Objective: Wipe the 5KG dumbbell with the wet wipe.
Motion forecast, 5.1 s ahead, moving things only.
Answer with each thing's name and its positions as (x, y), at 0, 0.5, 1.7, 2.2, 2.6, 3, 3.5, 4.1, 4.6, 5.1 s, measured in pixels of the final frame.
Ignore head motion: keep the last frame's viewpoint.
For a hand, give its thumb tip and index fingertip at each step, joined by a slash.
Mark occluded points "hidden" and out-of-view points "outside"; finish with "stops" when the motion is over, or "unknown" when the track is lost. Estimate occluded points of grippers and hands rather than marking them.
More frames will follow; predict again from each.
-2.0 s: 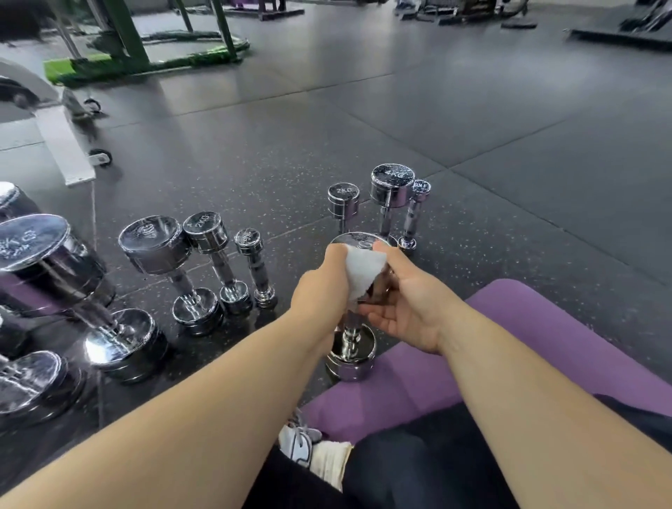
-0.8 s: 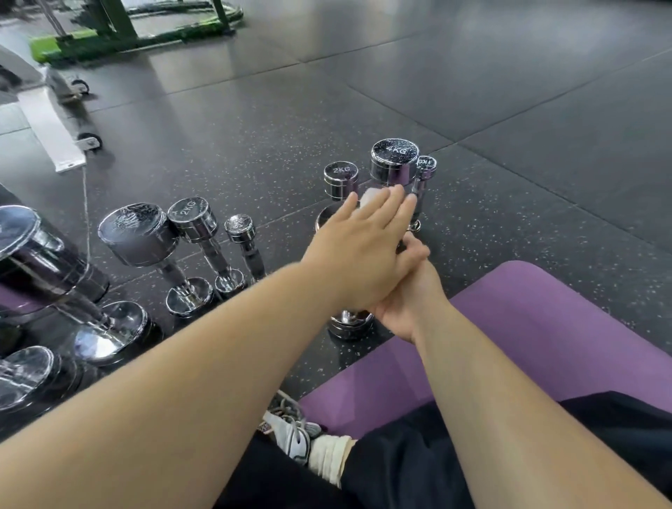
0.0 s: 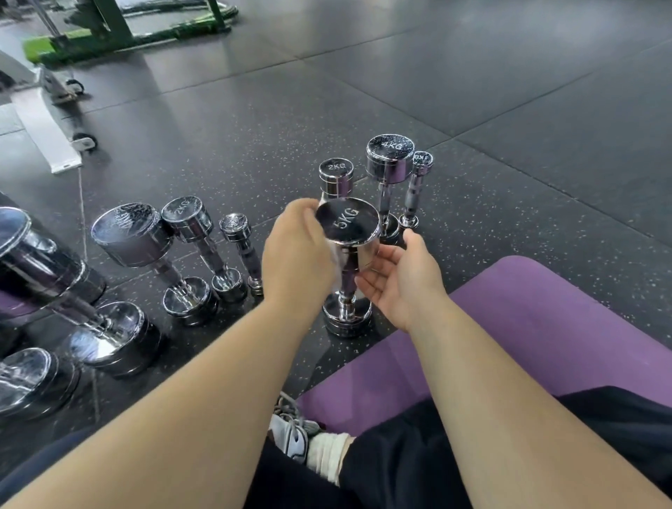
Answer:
chrome 5KG dumbbell: (348, 271) (347, 269) (337, 284) (337, 284) (340, 275) (342, 272) (341, 276) (339, 272) (342, 267) (344, 273)
white wet wipe: hidden hidden (327, 251) (334, 232) (348, 239) (348, 240) (343, 254) (368, 229) (368, 203) (364, 212)
left hand: (309, 218)/(323, 205) (315, 193)/(349, 211) (322, 265)/(323, 260) (321, 249)/(329, 263) (308, 224)/(337, 216) (305, 221)/(332, 216) (313, 251)/(318, 248) (297, 219)/(314, 223) (306, 216)/(327, 204) (315, 211)/(329, 201)
right hand: (402, 232)/(366, 249) (393, 222)/(351, 245) (329, 274)/(321, 276) (385, 227)/(372, 250) (382, 199)/(364, 198) (385, 177)/(352, 192) (361, 232)/(345, 231) (396, 211)/(381, 218) (367, 198)/(353, 194) (364, 200)/(345, 204)

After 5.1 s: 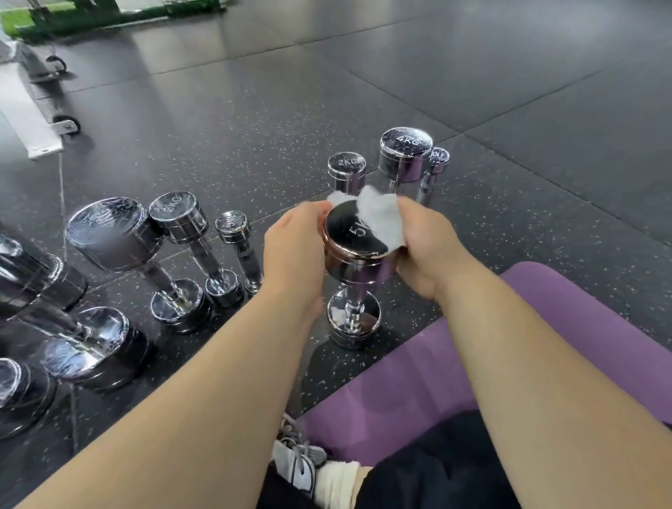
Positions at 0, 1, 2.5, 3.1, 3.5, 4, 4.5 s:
white wet wipe: (379, 215) (395, 216) (371, 217) (357, 208) (340, 208) (313, 255) (337, 283)
left hand: (327, 213)/(343, 202) (326, 217)/(347, 213) (341, 181)/(349, 207) (326, 208)/(329, 208) (319, 204)/(348, 210) (325, 264)/(338, 241) (348, 300)/(358, 284)
right hand: (380, 201)/(358, 206) (387, 237)/(366, 209) (425, 200)/(362, 214) (417, 195)/(365, 208) (416, 199)/(352, 218) (415, 213)/(366, 225) (378, 289)/(356, 298)

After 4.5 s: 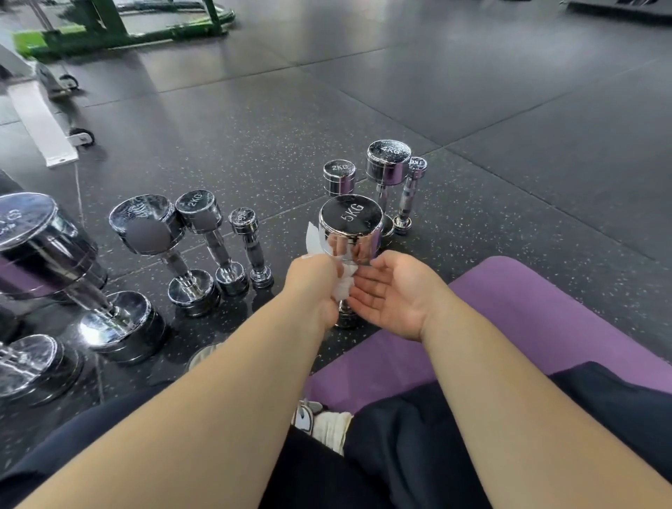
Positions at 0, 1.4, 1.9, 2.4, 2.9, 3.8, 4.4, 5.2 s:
white wet wipe: (331, 262) (378, 255) (358, 265) (337, 277) (329, 271) (317, 240) (335, 262) (355, 286)
left hand: (340, 277)/(348, 263) (314, 256)/(329, 256) (320, 222)/(325, 217) (324, 267)/(342, 270) (311, 236)/(335, 249) (330, 236)/(331, 230) (328, 230)/(334, 225) (364, 283)/(360, 277)
right hand: (364, 266)/(347, 274) (371, 262)/(366, 247) (384, 196)/(355, 214) (389, 214)/(346, 252) (405, 223)/(381, 238) (374, 214)/(367, 220) (377, 242)/(372, 241) (354, 301)/(346, 287)

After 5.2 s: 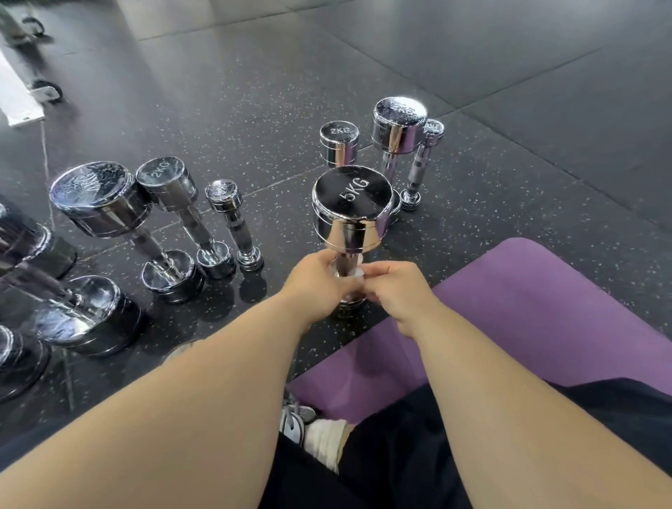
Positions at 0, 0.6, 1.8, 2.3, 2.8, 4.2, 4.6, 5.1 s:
chrome 5KG dumbbell: (351, 253) (365, 241) (353, 261) (366, 263) (359, 264) (368, 262) (357, 262) (362, 274)
white wet wipe: (355, 274) (378, 264) (378, 262) (352, 270) (343, 271) (349, 290) (335, 287) (318, 247)
left hand: (366, 271)/(361, 264) (368, 258)/(374, 265) (375, 263)/(386, 253) (327, 280)/(333, 277) (326, 277)/(334, 289) (355, 276)/(355, 275) (347, 273)/(331, 264) (300, 254)/(306, 248)
right hand: (354, 291)/(345, 275) (351, 192)/(365, 171) (400, 228)/(415, 241) (400, 227)/(416, 232) (402, 225)/(413, 231) (414, 225)/(414, 228) (417, 222)/(412, 226) (347, 253)/(330, 239)

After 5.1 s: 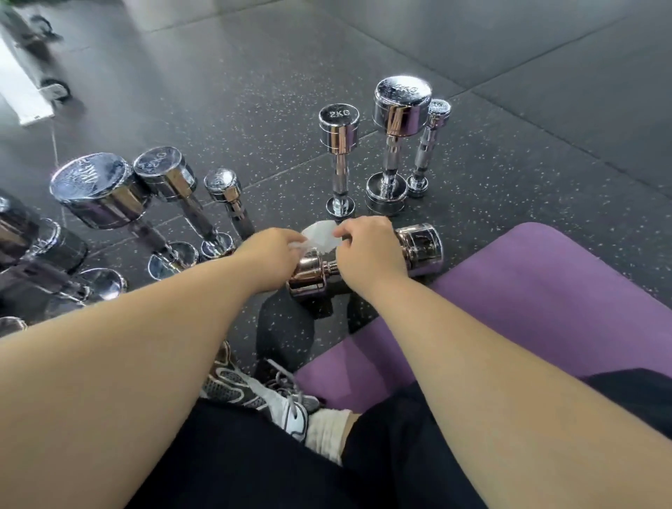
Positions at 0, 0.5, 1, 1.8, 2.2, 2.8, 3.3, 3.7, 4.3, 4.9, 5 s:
chrome 5KG dumbbell: (365, 262) (364, 264) (343, 226) (329, 253) (333, 250) (330, 244) (333, 245) (333, 241) (319, 259) (329, 236) (328, 239)
white wet wipe: (320, 236) (319, 243) (336, 119) (343, 164) (335, 150) (343, 163) (327, 164) (307, 154) (319, 184) (389, 164) (382, 158)
left hand: (302, 243)/(309, 237) (317, 306)/(308, 249) (364, 192)/(337, 128) (333, 167)/(327, 178) (343, 168)/(341, 143) (364, 147)/(330, 121) (344, 171)/(319, 134) (307, 158)/(306, 137) (299, 186)/(316, 173) (292, 153)/(311, 136) (289, 161)/(314, 143)
right hand: (349, 242)/(332, 228) (344, 275)/(332, 268) (331, 231)/(312, 209) (377, 184)/(360, 178) (399, 156)/(347, 160) (406, 156)/(336, 158) (416, 149)/(336, 160) (409, 153)/(329, 162) (326, 179)/(307, 155) (361, 190)/(344, 185) (360, 187)/(338, 178)

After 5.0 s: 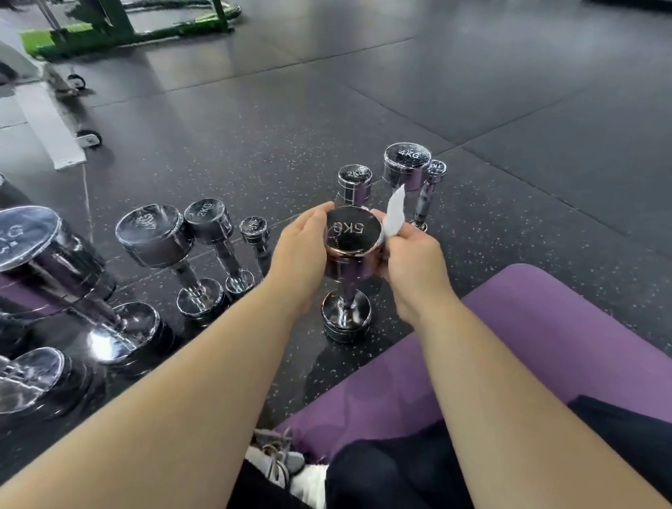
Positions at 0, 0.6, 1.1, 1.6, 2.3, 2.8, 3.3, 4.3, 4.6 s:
white wet wipe: (395, 213) (366, 211) (317, 210) (370, 206) (397, 227) (393, 253) (356, 292) (354, 251) (331, 257)
left hand: (319, 214)/(339, 199) (317, 218)/(340, 211) (313, 225)/(330, 224) (316, 219)/(337, 200) (333, 225)/(350, 217) (325, 242)/(343, 235) (321, 286)/(331, 277) (339, 257)/(336, 248) (321, 268)/(320, 258)
right hand: (376, 235)/(358, 228) (369, 205)/(340, 204) (321, 217)/(316, 196) (366, 207)/(365, 226) (379, 244)/(374, 239) (378, 264)/(374, 265) (349, 294)/(354, 281) (353, 249)/(369, 251) (357, 269)/(357, 265)

